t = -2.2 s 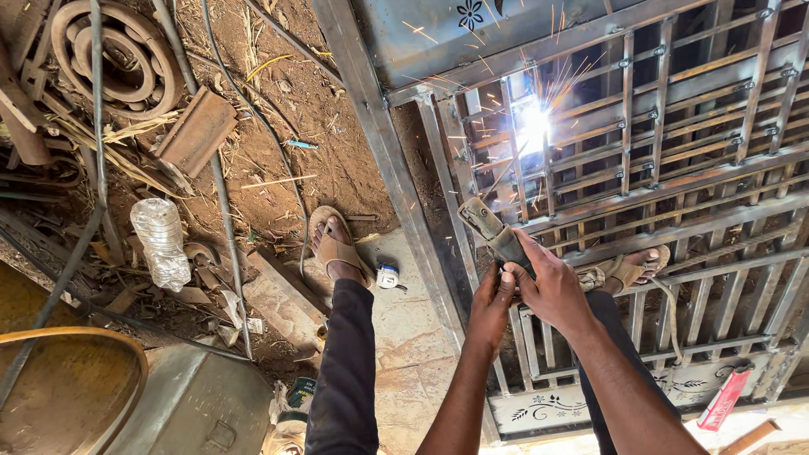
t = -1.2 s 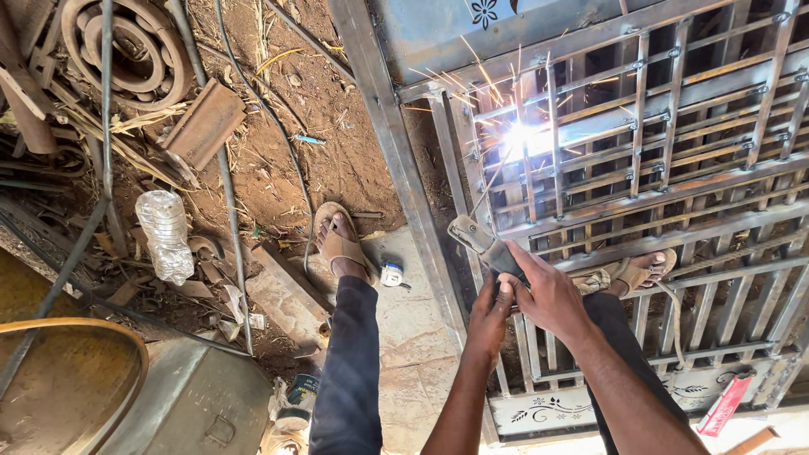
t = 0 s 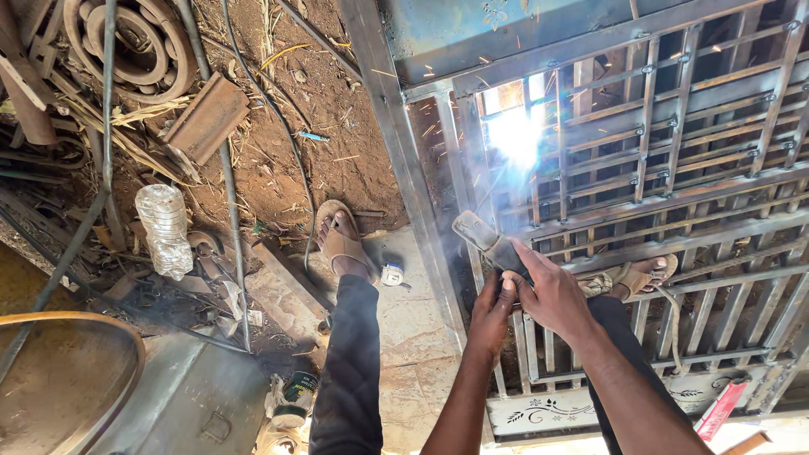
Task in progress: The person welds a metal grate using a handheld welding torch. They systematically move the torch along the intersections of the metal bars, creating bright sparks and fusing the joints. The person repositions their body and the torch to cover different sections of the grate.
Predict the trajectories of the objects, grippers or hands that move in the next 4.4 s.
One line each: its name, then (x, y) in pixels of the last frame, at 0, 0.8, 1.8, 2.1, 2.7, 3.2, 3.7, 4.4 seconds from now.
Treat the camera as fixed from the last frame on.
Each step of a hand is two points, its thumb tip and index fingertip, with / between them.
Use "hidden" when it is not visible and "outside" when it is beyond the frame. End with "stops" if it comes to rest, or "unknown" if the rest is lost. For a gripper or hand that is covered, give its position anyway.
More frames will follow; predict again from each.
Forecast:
welding electrode holder: (489, 243) (491, 242) (509, 246) (564, 240) (582, 248) (666, 238) (713, 253) outside
left hand: (510, 278)/(496, 267) (510, 280)/(497, 270) (499, 278)/(507, 259) (413, 213)/(421, 206) (426, 119)/(424, 118) (367, 111)/(363, 108) (377, 280)/(379, 272) (458, 342)/(459, 334)
right hand: (511, 276)/(514, 235) (509, 273)/(514, 232) (522, 279)/(532, 239) (554, 276)/(576, 242) (577, 285)/(595, 253) (655, 277)/(677, 244) (700, 289)/(719, 257) outside

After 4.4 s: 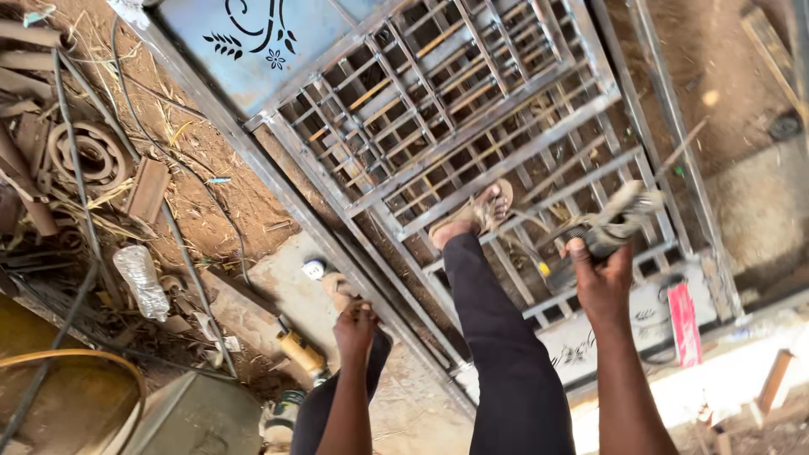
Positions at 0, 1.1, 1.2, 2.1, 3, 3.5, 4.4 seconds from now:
welding electrode holder: (609, 225) (556, 311) (552, 317) (604, 318) (659, 350) (677, 309) (651, 279)
left hand: (366, 306)/(368, 301) (336, 422)/(340, 418) (319, 418)/(323, 412) (264, 441)/(256, 442) outside outside outside
right hand: (575, 240)/(597, 222) (544, 337)/(565, 312) (548, 338)/(569, 310) (600, 344)/(622, 312) (652, 391)/(681, 349) (662, 330)/(687, 295) (643, 286)/(662, 242)

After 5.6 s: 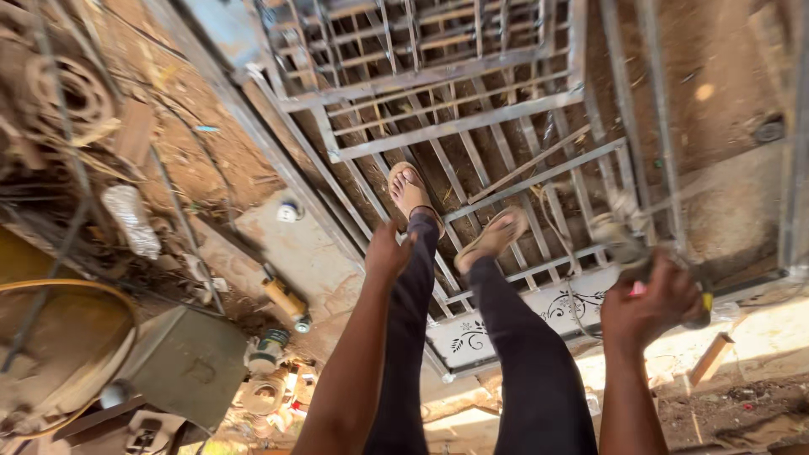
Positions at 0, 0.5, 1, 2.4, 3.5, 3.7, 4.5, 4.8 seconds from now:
welding electrode holder: (632, 253) (584, 211) (572, 206) (655, 215) (659, 211) (664, 210) (667, 213) (656, 208)
metal grate with parallel rods: (449, 101) (463, 74) (466, 82) (489, 91) (536, 119) (530, 107) (527, 118) (516, 125)
left hand: (414, 234)/(399, 218) (426, 132)/(413, 85) (428, 129)/(422, 102) (434, 169)/(425, 133) (485, 223)/(463, 195) (458, 212)/(441, 181) (429, 199)/(407, 171) (419, 200)/(397, 155)
right hand: (630, 275)/(649, 257) (573, 218)/(593, 206) (560, 215)/(583, 200) (621, 214)/(671, 219) (628, 210)/(675, 214) (630, 209)/(676, 214) (631, 211)/(680, 221) (625, 206)/(668, 215)

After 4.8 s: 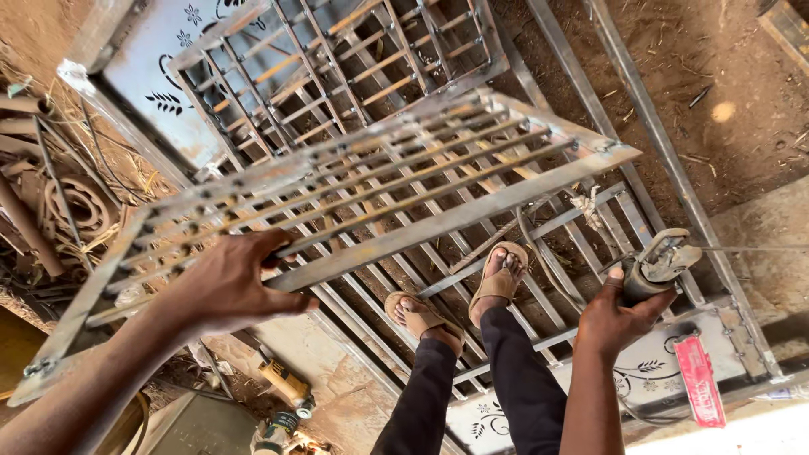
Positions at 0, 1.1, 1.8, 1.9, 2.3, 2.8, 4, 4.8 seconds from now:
welding electrode holder: (654, 268) (580, 285) (572, 219) (568, 217) (562, 212) (564, 213) (552, 202) (569, 224)
metal grate with parallel rods: (335, 209) (380, 135) (376, 108) (380, 107) (378, 101) (382, 98) (375, 96) (377, 93)
left hand: (315, 302)/(301, 244) (374, 235)/(351, 193) (369, 223)/(354, 177) (368, 223)/(353, 178) (368, 220)/(351, 175) (369, 221)/(352, 177) (365, 219)/(347, 175) (364, 217)/(348, 171)
right hand: (614, 270)/(673, 276) (533, 313)/(595, 267) (536, 235)/(575, 217) (531, 232)/(566, 218) (525, 231)/(565, 212) (525, 230)/(566, 214) (516, 221)/(554, 208) (530, 242)/(576, 225)

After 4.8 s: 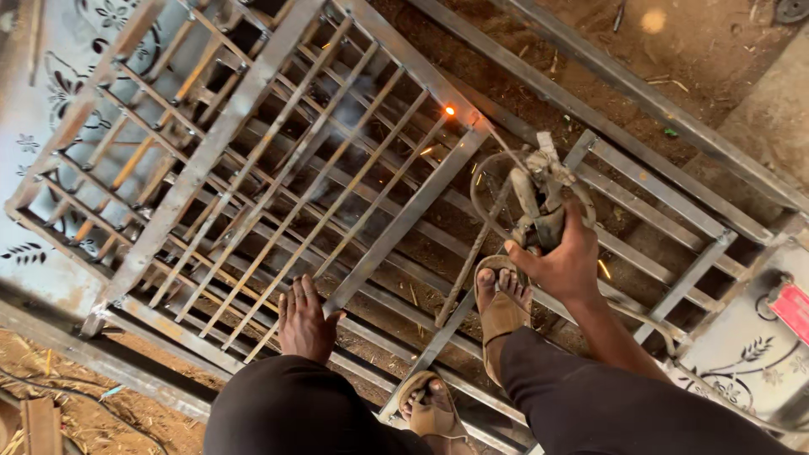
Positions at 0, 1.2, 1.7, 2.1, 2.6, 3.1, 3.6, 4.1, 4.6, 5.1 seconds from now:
welding electrode holder: (538, 202) (530, 203) (527, 202) (529, 202) (528, 196) (524, 196) (528, 195) (524, 196) (522, 191) (524, 188)
right hand: (513, 241)/(546, 199) (504, 241)/(537, 214) (503, 240)/(535, 210) (504, 239)/(536, 206) (506, 237)/(535, 206) (500, 234)/(531, 196) stops

